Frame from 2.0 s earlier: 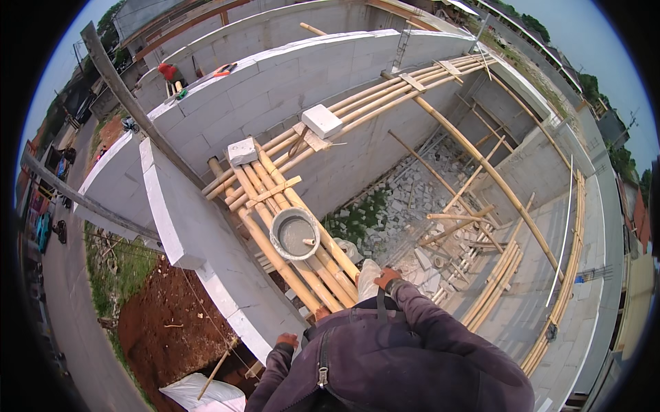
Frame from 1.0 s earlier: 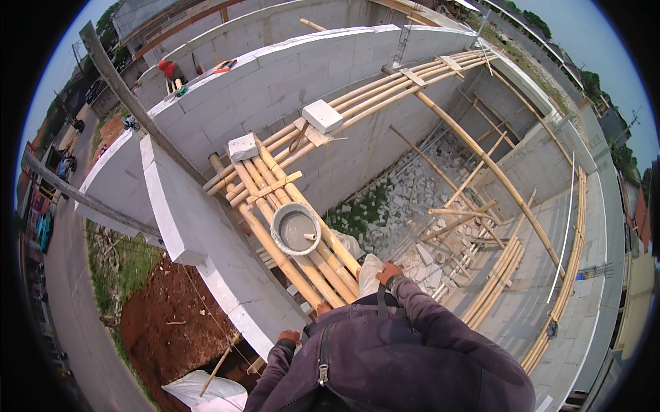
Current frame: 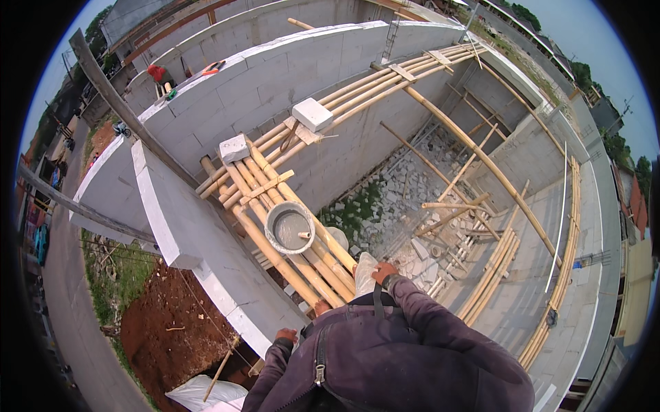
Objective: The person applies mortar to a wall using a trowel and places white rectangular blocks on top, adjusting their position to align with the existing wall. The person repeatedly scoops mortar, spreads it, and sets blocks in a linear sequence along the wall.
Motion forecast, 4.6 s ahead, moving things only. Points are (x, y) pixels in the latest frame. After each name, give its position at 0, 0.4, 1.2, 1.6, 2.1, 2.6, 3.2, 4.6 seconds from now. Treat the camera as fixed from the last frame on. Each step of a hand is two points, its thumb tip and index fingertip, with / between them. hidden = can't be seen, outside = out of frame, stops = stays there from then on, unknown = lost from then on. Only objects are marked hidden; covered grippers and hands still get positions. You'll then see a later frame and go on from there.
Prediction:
left hand: (296, 336)/(293, 335) (295, 336)/(294, 338) (297, 333)/(296, 339) (312, 338)/(309, 344) (316, 338)/(315, 339) (318, 337)/(311, 337) (314, 332)/(307, 332) (285, 298)/(283, 300)
right hand: (371, 274)/(376, 267) (372, 276)/(377, 271) (375, 278)/(379, 274) (376, 278)/(380, 274) (377, 274)/(380, 271) (380, 266)/(382, 263) (381, 268)/(384, 265) (317, 189)/(326, 172)

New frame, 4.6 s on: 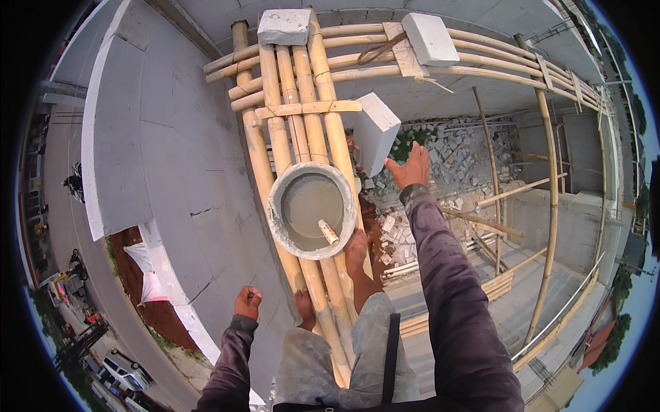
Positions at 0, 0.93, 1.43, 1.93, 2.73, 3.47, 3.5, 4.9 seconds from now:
white rectangular block: (375, 132) (395, 117) (420, 14) outside (309, 126) (316, 142) (315, 142) (312, 138)
left hand: (260, 301)/(257, 300) (248, 327)/(245, 326) (313, 197)/(315, 197) (211, 101)/(240, 87) (211, 132)/(215, 142) (207, 131)/(203, 140) (205, 130)/(203, 140) (238, 116)/(232, 114)
right hand: (387, 167)/(417, 146) (413, 117)/(438, 92) (501, 19)/outside unknown

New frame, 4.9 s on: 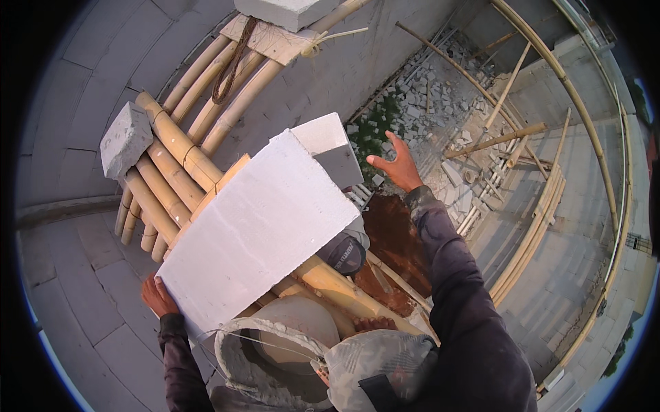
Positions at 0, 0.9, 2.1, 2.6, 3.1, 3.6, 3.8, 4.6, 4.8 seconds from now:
white rectangular block: (328, 150) (306, 103) outside (143, 211) (200, 205) (224, 225) (224, 220) (227, 225) (227, 225)
left hand: (155, 279)/(153, 274) (167, 272)/(163, 270) (111, 269)/(140, 202) (96, 309)/(114, 308) (119, 288)/(129, 291) (120, 297)/(132, 296) (116, 300)/(126, 299) stops
right hand: (368, 162)/(385, 133) (312, 107)/(311, 53) unknown

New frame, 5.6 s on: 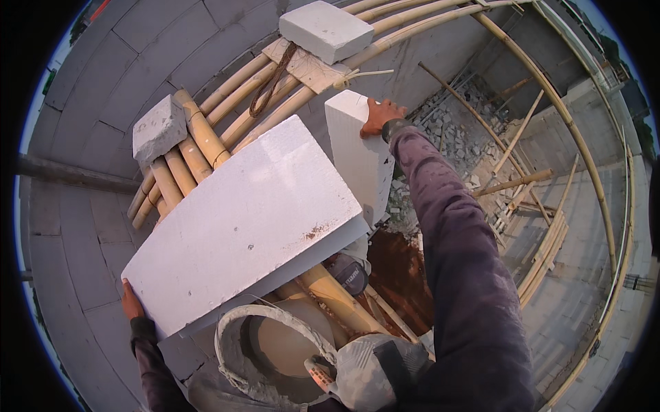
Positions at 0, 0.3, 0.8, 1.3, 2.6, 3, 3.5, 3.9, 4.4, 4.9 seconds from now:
white rectangular block: (361, 152) (376, 149) (362, 145) hidden (173, 267) stops
round mortar bucket: (276, 352) (276, 352) (276, 352) (276, 352) (276, 352) (307, 340) (303, 336) (316, 364) (314, 386) (314, 386)
trowel with orange handle: (321, 375) (321, 375) (321, 375) (321, 375) (321, 375) (321, 375) (321, 375) (321, 375) (349, 373) (347, 367)
left hand: (122, 279)/(134, 284) (124, 275)/(136, 283) (137, 273)/(130, 281) (307, 289)/(399, 269) (152, 337)/(163, 336) (307, 383)/(310, 376) (302, 368)/(304, 364) (348, 386)/(353, 378) outside outside
right hand: (365, 138)/(373, 102) (387, 143)/(392, 100) (493, 96)/(476, 1) unknown

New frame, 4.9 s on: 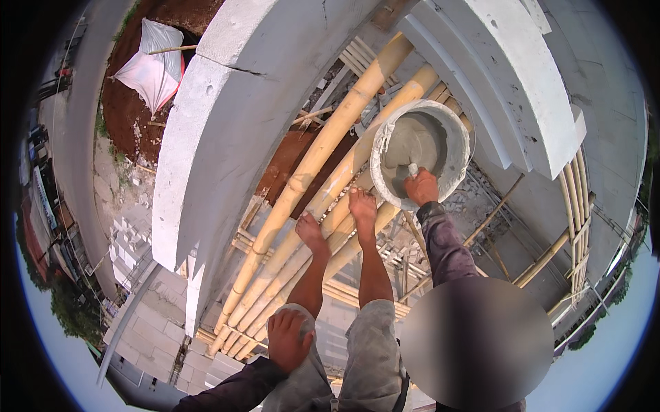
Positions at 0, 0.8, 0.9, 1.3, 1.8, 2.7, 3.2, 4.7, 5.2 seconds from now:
trowel with orange handle: (414, 170) (433, 190) (433, 191) (357, 84) (235, 54) (392, 194) (409, 175) (195, 204) (196, 232)
left hand: (310, 335)/(305, 320) (312, 327)/(308, 314) (314, 325)/(308, 313) (319, 322)/(312, 309) (325, 328)/(320, 315) (317, 325)/(313, 315) (320, 327)/(314, 315) (328, 331)/(321, 316) (313, 338)/(312, 315)
right hand: (408, 177)/(416, 175) (426, 204)/(432, 201) (427, 205)/(433, 203) (344, 101)/(350, 102) (223, 65)/(231, 70) (386, 202)/(395, 201) (409, 178)/(413, 175) (190, 210)/(191, 204) (194, 235)/(195, 234)

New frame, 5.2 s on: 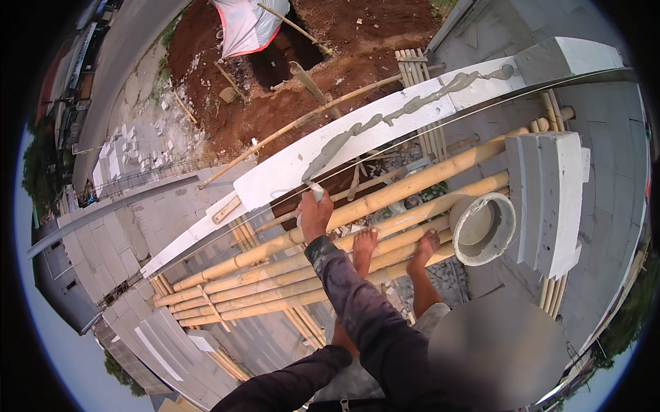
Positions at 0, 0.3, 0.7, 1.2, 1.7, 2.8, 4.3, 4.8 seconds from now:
trowel with orange handle: (315, 190) (345, 182) (466, 241) (472, 242) (460, 150) (477, 236) (542, 99) (494, 246)
left hand: (373, 330)/(371, 311) (368, 326)/(366, 310) (362, 315)/(363, 305) (367, 323)/(368, 313) (374, 327)/(374, 317) (375, 313)/(376, 303) (329, 323)/(327, 317) (318, 323)/(317, 317)
right hand: (309, 191)/(307, 191) (338, 190)/(335, 189) (460, 246)/(463, 245) (467, 248)/(471, 248) (461, 170)/(466, 152) (471, 239)/(475, 244) (547, 99)/(543, 104) (499, 251)/(501, 248)

